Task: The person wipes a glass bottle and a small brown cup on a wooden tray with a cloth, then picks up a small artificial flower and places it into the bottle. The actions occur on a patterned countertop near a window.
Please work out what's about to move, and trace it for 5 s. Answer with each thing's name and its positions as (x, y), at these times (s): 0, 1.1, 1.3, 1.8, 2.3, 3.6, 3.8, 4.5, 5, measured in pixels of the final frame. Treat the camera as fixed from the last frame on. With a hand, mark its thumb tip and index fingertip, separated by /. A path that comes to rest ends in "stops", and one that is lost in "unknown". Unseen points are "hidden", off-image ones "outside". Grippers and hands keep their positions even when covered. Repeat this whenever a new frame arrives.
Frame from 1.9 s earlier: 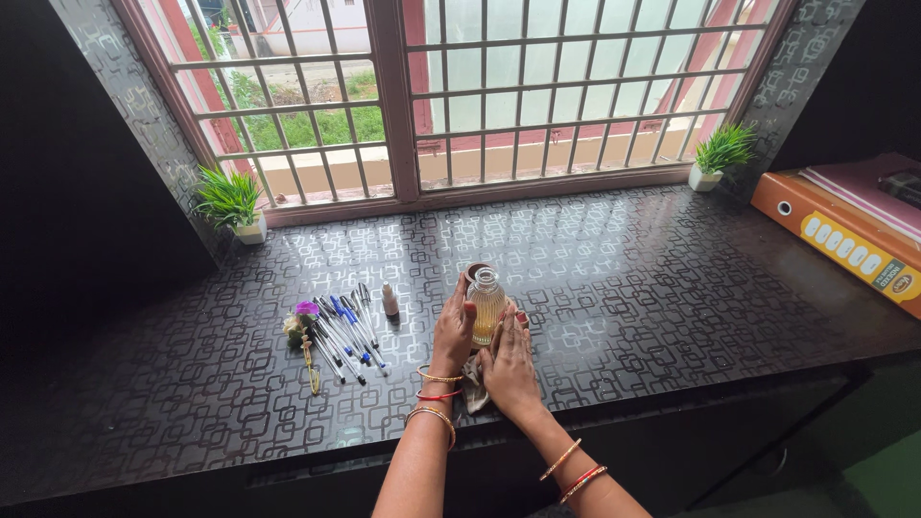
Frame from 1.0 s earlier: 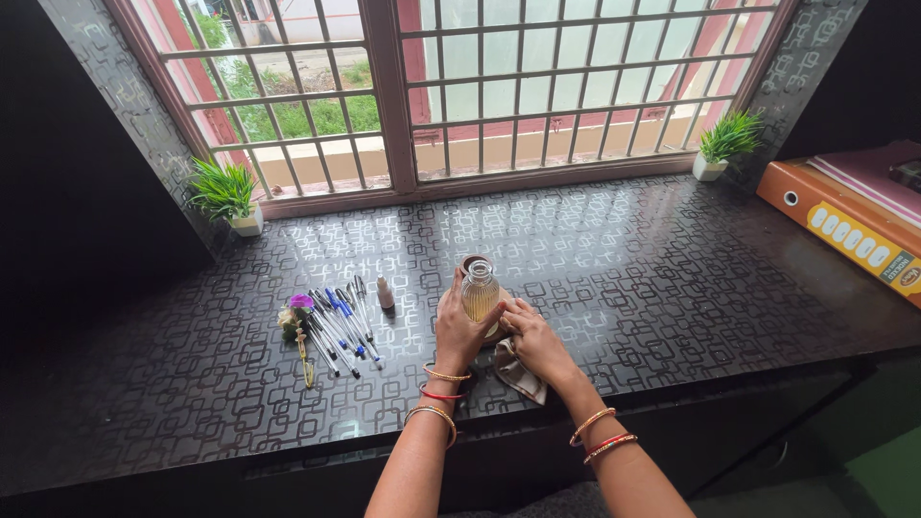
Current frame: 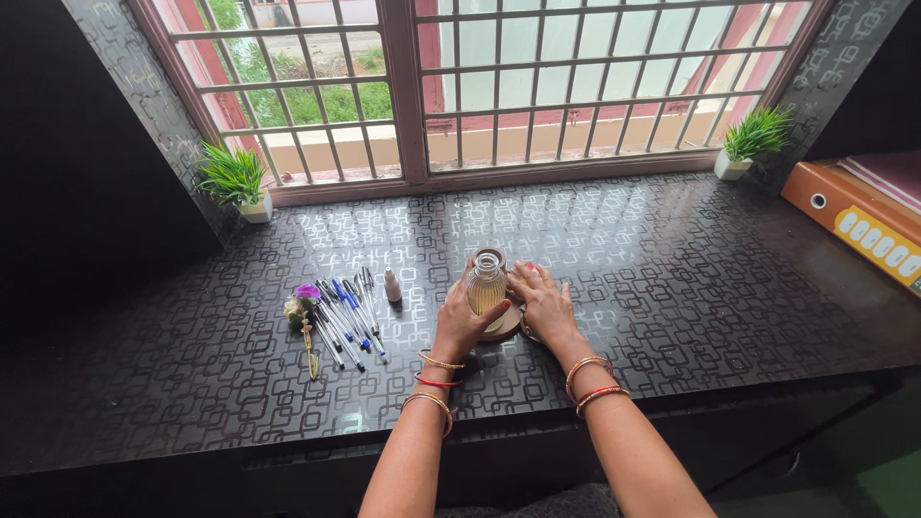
beige patterned cloth: (528, 325) (518, 337) (520, 339) (527, 334) (530, 321) (512, 347) (512, 347) (518, 309) (525, 321)
left hand: (511, 304)/(469, 257) (514, 293)/(474, 276) (513, 296)/(483, 279) stops
right hand: (524, 307)/(507, 276) (522, 325)/(510, 301) (524, 319)/(511, 298) (532, 320)/(519, 292) (537, 311)/(521, 283) (523, 332)/(502, 300) (520, 332)/(501, 302) (529, 316)/(522, 288) (532, 309)/(520, 282)

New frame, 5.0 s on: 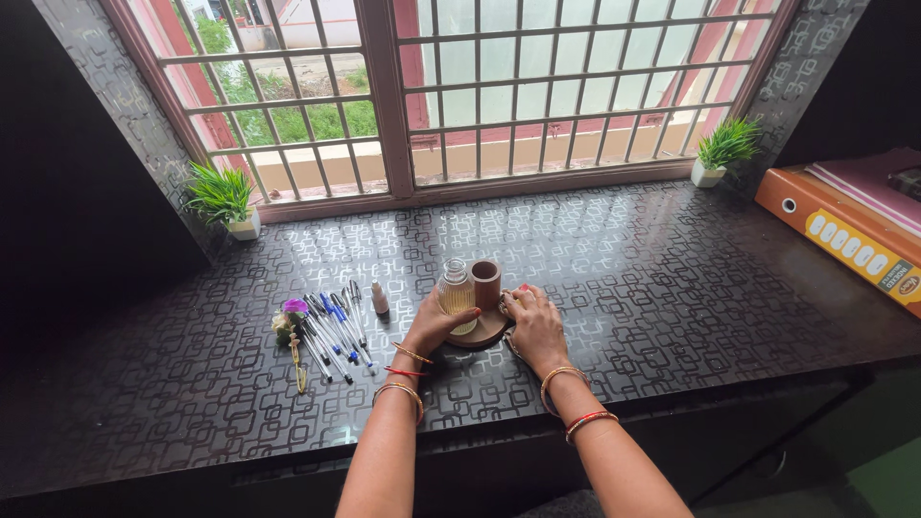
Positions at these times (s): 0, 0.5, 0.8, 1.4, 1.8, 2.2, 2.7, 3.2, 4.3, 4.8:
small brown cup: (486, 282) (486, 282) (486, 282) (486, 282) (486, 282) (486, 282) (486, 282) (486, 282) (462, 291) (457, 287)
beige patterned cloth: (511, 331) (512, 323) (512, 326) (513, 337) (513, 337) (513, 340) (513, 342) (513, 342) (496, 350) (520, 336)
left hand: (478, 313)/(467, 284) (495, 296)/(441, 277) (484, 289)/(445, 272) (478, 296)/(447, 267) (472, 303)/(448, 267) (472, 286)/(431, 272) (461, 274)/(442, 262) stops
right hand: (517, 319)/(505, 293) (517, 314)/(510, 294) (516, 314)/(510, 295) (520, 321)/(509, 294) (515, 327)/(505, 300) (517, 322)/(504, 300) (518, 321)/(502, 299) (522, 316)/(506, 297) (467, 307)/(489, 268) (479, 317)/(472, 275)

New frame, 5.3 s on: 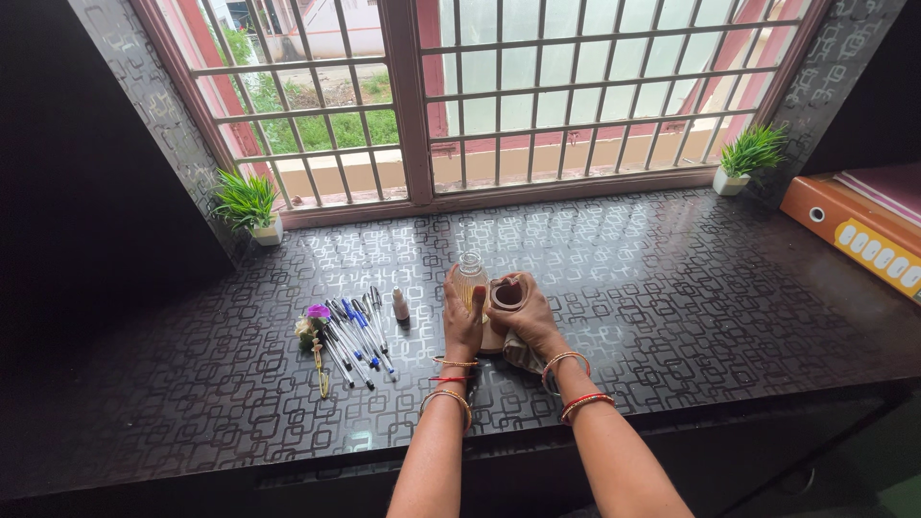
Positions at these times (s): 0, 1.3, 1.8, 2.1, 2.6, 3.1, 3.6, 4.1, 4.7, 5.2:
small brown cup: (508, 298) (507, 313) (508, 310) (508, 311) (496, 319) stops
beige patterned cloth: (521, 353) (504, 371) (520, 368) (505, 371) (485, 388) (540, 375) (536, 353) (539, 355) (536, 381) (507, 377)
left hand: (481, 288)/(453, 265) (478, 309)/(464, 291) (471, 308)/(464, 289) (474, 304)/(463, 290) (471, 299)/(467, 292) (505, 319)/(461, 285) (503, 318)/(462, 286) (504, 317)/(463, 284) (504, 316)/(463, 284) (492, 314)/(462, 283)
right hand: (487, 312)/(503, 282) (483, 327)/(518, 295) (487, 332)/(510, 293) (486, 328)/(518, 296) (473, 331)/(514, 304) (534, 339)/(508, 313) (516, 321)/(504, 299) (516, 326)/(505, 308) (531, 345)/(514, 318) (494, 340)/(499, 296)

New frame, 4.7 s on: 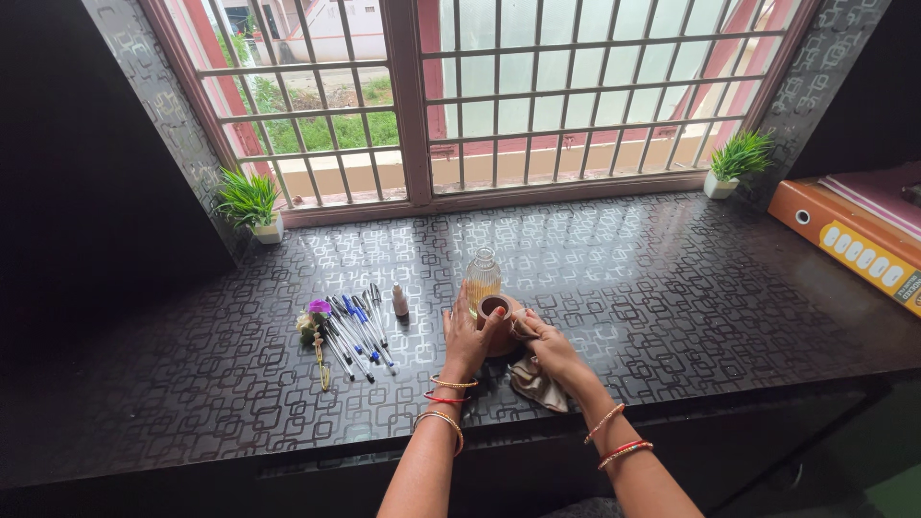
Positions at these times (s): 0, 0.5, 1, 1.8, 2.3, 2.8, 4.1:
small brown cup: (495, 314) (493, 310) (495, 316) (483, 315) (484, 314) (484, 317) (475, 305)
beige patterned cloth: (534, 377) (506, 371) (509, 375) (495, 383) (516, 382) (531, 364) (534, 348)
left hand: (502, 312)/(462, 282) (491, 310)/(461, 281) (476, 304)/(469, 284) (485, 308)/(472, 286) (483, 309)/(472, 286) (479, 310)/(475, 285) (494, 294)/(469, 287)
right hand: (529, 342)/(512, 315) (493, 335)/(498, 293) (482, 339)/(501, 297) (480, 342)/(502, 302) (511, 329)/(506, 311) (515, 317)/(509, 299) (529, 307)/(516, 289)

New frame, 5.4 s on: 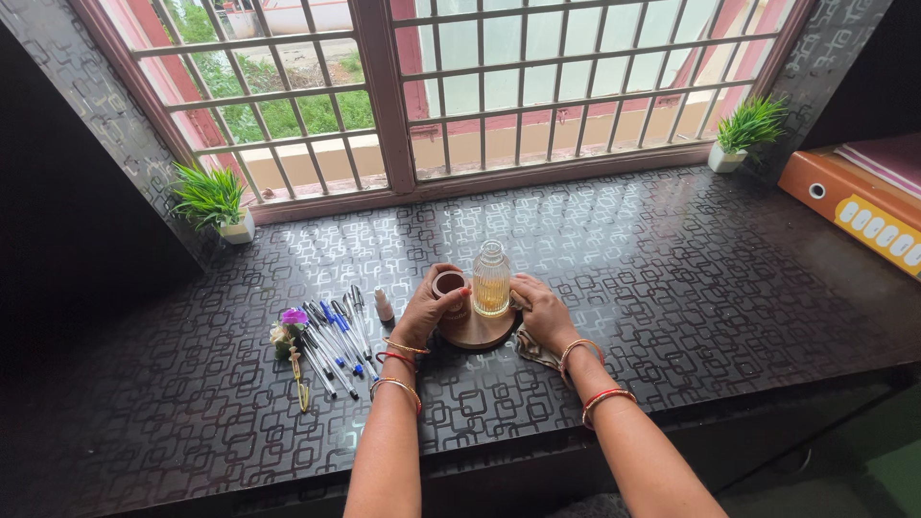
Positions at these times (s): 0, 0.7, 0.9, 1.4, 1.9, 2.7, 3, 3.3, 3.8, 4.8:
beige patterned cloth: (532, 342) (530, 340) (528, 341) (528, 344) (524, 348) (527, 383) (529, 398) (529, 400) (524, 396) (534, 395)
left hand: (466, 292)/(459, 273) (473, 283)/(464, 267) (472, 284)/(463, 266) (470, 280)/(456, 265) (469, 280)/(455, 272) (476, 328)/(436, 290) (474, 365)/(449, 322) (445, 384)/(443, 359) (303, 377)/(301, 361) (248, 373)/(259, 352)
right hand: (524, 300)/(506, 280) (523, 297)/(514, 274) (520, 294)/(516, 273) (520, 294)/(516, 275) (524, 298)/(520, 269) (525, 329)/(525, 307) (526, 340)/(524, 314) (526, 344)/(523, 318) (520, 347)/(520, 317) (310, 371)/(309, 355)

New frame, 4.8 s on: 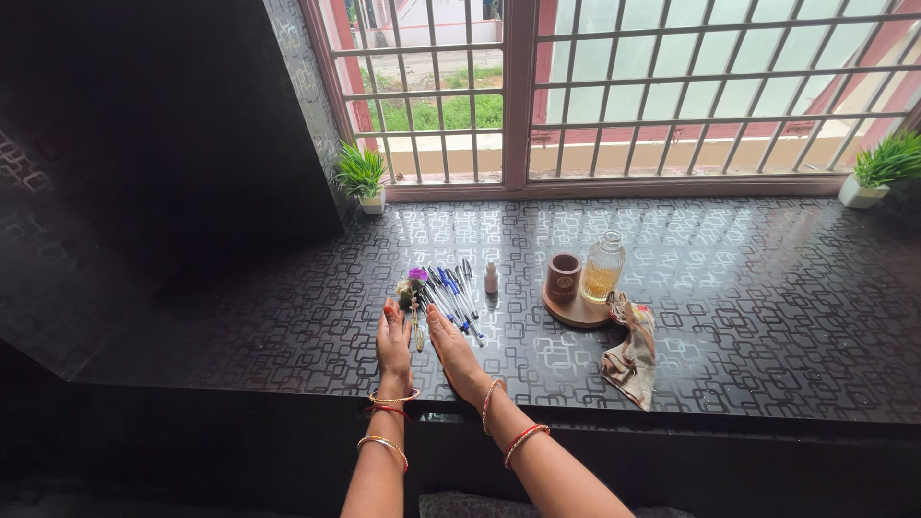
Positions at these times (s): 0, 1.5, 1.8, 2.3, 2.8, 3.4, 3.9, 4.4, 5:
beige patterned cloth: (630, 350) (630, 350) (630, 350) (630, 350) (639, 323) (597, 329) (602, 334) (627, 338) (654, 344)
artificial flower sprig: (413, 298) (493, 309) (551, 322) (570, 348) (599, 344) (569, 348) (582, 352) (597, 352) (609, 353)
left hand: (385, 310)/(389, 299) (497, 371)/(474, 334) (525, 367)/(522, 323) (537, 366)/(553, 344) (566, 374)/(586, 360) (563, 368)/(569, 354) (555, 370)/(576, 355) (555, 371)/(578, 359) (572, 368)/(576, 360)
right hand: (434, 316)/(429, 307) (506, 372)/(491, 355) (545, 366)/(532, 351) (599, 363)/(599, 349) (650, 347)/(639, 318) (602, 362)/(580, 345) (609, 357)/(598, 341) (619, 347)/(613, 343) (665, 352)/(649, 332)

